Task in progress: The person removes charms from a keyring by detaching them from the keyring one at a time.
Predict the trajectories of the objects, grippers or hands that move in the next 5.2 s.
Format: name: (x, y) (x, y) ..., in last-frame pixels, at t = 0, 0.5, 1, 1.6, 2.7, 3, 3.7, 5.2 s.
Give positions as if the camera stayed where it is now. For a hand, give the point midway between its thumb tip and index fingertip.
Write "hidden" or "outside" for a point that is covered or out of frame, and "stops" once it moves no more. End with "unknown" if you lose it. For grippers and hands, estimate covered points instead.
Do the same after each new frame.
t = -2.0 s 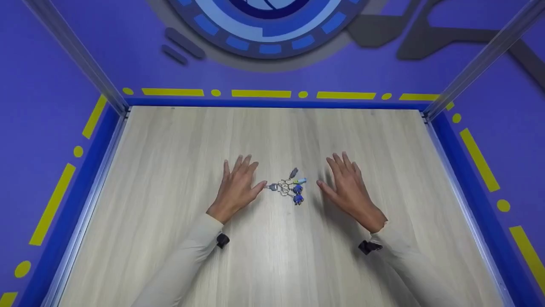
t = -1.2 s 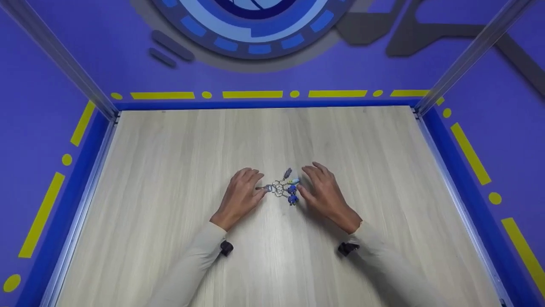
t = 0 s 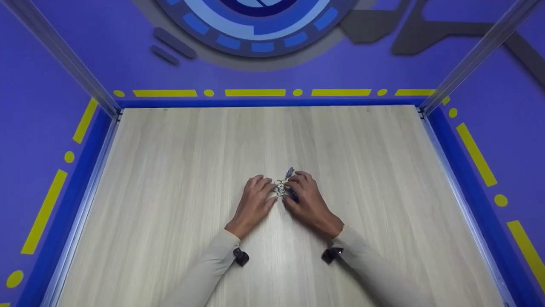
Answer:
keyring with bunch of charms: (282, 188) (281, 188) (281, 186) (281, 187) (281, 189) (282, 190) (284, 196) (284, 200)

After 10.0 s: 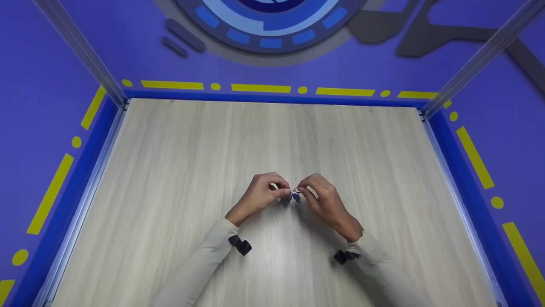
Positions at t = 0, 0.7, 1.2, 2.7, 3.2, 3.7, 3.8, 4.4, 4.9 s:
left hand: (293, 194) (294, 196) (294, 197) (293, 190) (289, 186) stops
right hand: (302, 191) (301, 190) (301, 193) (304, 191) (302, 193) (303, 191) (302, 189) (298, 178) (297, 174)

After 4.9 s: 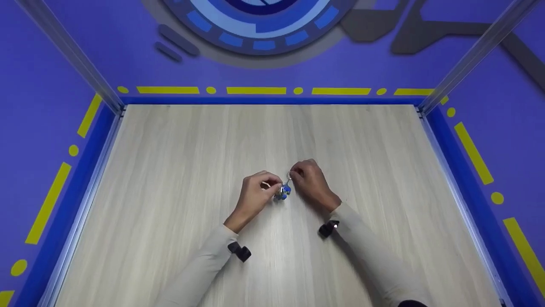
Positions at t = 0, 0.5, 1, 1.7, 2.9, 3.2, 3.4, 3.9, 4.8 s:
right hand: (294, 175) (292, 173) (290, 180) (285, 191) (292, 186) stops

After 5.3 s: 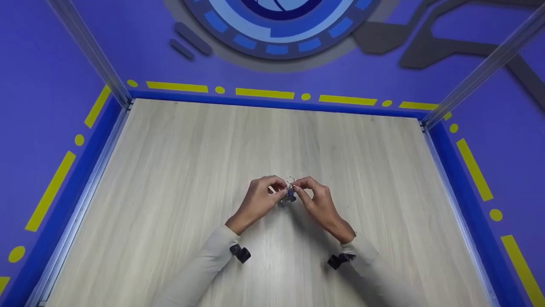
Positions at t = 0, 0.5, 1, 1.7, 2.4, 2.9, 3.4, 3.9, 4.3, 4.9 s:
right hand: (296, 190) (297, 191) (299, 191) (299, 194) (299, 196) (301, 196) (303, 195) stops

